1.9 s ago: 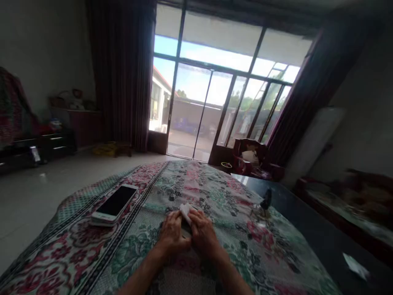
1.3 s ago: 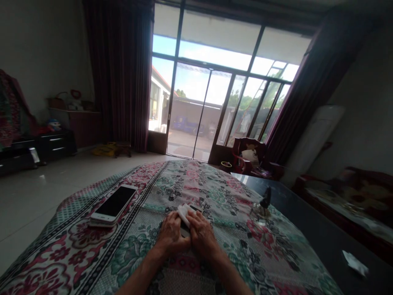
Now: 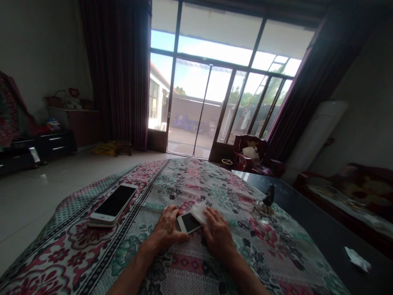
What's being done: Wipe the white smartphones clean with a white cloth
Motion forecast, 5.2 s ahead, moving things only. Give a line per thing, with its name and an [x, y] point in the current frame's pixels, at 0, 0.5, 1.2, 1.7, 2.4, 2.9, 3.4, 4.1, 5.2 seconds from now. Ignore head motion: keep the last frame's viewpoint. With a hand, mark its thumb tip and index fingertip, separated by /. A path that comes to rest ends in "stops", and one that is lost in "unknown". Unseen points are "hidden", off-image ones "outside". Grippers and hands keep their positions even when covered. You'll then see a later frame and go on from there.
small white smartphone: [191, 221] [197, 215] [187, 221] [190, 219] [199, 215] [194, 217] [194, 216] [192, 213] [193, 208]
white cloth: [198, 212] [179, 214] [188, 210] [196, 206] [180, 212] [203, 206] [200, 206] [197, 206] [188, 209]
left hand: [185, 236]/[183, 214] [182, 225]/[181, 214] [180, 230]/[181, 214] [179, 230]/[181, 214] [180, 225]/[181, 213] [182, 228]/[182, 211] [189, 226]/[184, 211] [187, 225]/[188, 215] [188, 226]/[189, 220]
right hand: [206, 225]/[203, 212] [183, 225]/[178, 216] [192, 220]/[187, 213] [200, 215]/[195, 209] [183, 223]/[175, 220] [207, 215]/[201, 209] [207, 211]/[202, 206] [201, 211]/[195, 205] [193, 215]/[185, 213]

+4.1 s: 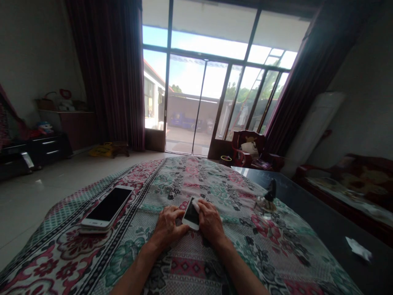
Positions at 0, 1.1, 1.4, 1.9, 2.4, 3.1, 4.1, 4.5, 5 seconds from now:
white cloth: [196, 206] [187, 209] [188, 213] [189, 203] [191, 208] [191, 219] [199, 200] [199, 201] [196, 200]
right hand: [201, 211]/[194, 204] [192, 215]/[185, 214] [194, 219]/[186, 218] [194, 208]/[187, 207] [196, 215]/[190, 216] [198, 226]/[189, 226] [204, 204]/[200, 206] [204, 204]/[201, 206] [200, 205]/[196, 205]

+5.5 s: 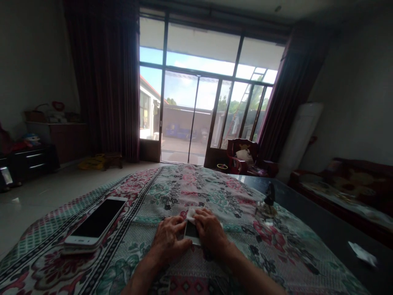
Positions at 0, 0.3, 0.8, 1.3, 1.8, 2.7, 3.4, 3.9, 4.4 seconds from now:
small white smartphone: [192, 229] [195, 221] [194, 226] [191, 231] [192, 229] [194, 225] [191, 227] [190, 224] [192, 227]
white cloth: [192, 215] [193, 227] [190, 206] [187, 217] [186, 212] [195, 208] [192, 209] [192, 229] [191, 213]
left hand: [189, 242]/[192, 227] [187, 242]/[192, 229] [188, 241]/[192, 227] [184, 243]/[189, 238] [189, 242]/[189, 237] [183, 241]/[186, 235] [181, 244]/[183, 238] [185, 244]/[184, 240] [185, 243]/[185, 240]
right hand: [197, 221]/[190, 220] [199, 233]/[190, 232] [194, 210]/[189, 210] [193, 222]/[190, 228] [191, 215]/[188, 221] [200, 211]/[195, 212] [196, 211]/[192, 213] [199, 231]/[195, 238] [196, 215]/[194, 221]

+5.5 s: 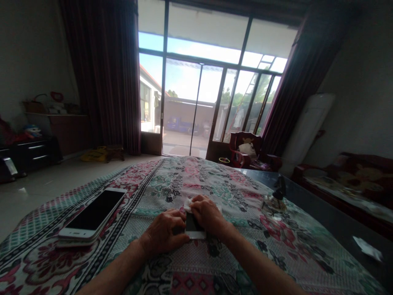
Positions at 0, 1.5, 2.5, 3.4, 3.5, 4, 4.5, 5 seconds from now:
small white smartphone: [194, 223] [191, 220] [184, 222] [189, 221] [195, 216] [188, 220] [195, 216] [194, 216]
white cloth: [189, 205] [204, 209] [183, 218] [193, 210] [180, 219] [187, 218] [186, 224] [185, 221]
left hand: [188, 236]/[187, 234] [182, 238]/[178, 216] stops
right hand: [192, 208]/[191, 215] [208, 213]/[203, 212] [189, 219]/[184, 222] [198, 219]/[191, 214] [188, 224]/[180, 220] [195, 225]/[187, 222] [195, 232]/[188, 230] [194, 229]/[186, 226]

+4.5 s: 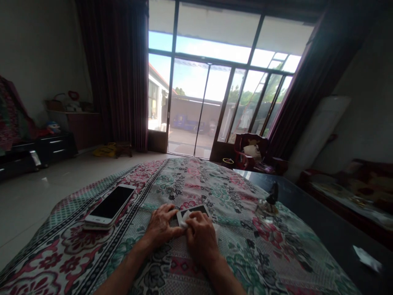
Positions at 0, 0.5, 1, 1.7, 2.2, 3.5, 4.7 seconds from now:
small white smartphone: [193, 214] [193, 213] [187, 219] [198, 211] [196, 213] [190, 218] [189, 217]
white cloth: [185, 220] [184, 217] [188, 211] [181, 214] [179, 216] [202, 209] [201, 212]
right hand: [193, 227]/[186, 225] [192, 225]/[185, 222] [192, 216]/[186, 213] [184, 219]/[180, 218] [183, 224]/[177, 220] [207, 215]/[202, 210] [204, 220]/[198, 215]

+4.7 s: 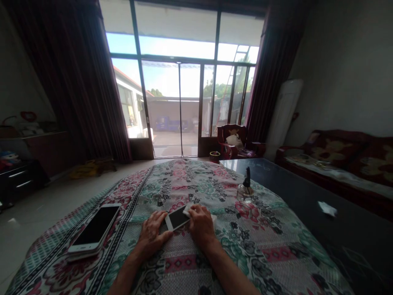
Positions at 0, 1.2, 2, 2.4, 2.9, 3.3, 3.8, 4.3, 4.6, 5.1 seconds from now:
white cloth: [189, 211] [173, 218] [169, 217] [173, 217] [180, 214] [188, 207] [185, 207] [175, 210] [177, 211] [184, 207]
right hand: [191, 217]/[186, 214] [176, 225]/[171, 222] [173, 223]/[167, 220] [176, 221]/[171, 219] [184, 218]/[178, 218] [192, 212]/[186, 209] [188, 212]/[183, 209] [178, 216]/[173, 212] [179, 216]/[174, 211] [186, 211]/[181, 207]

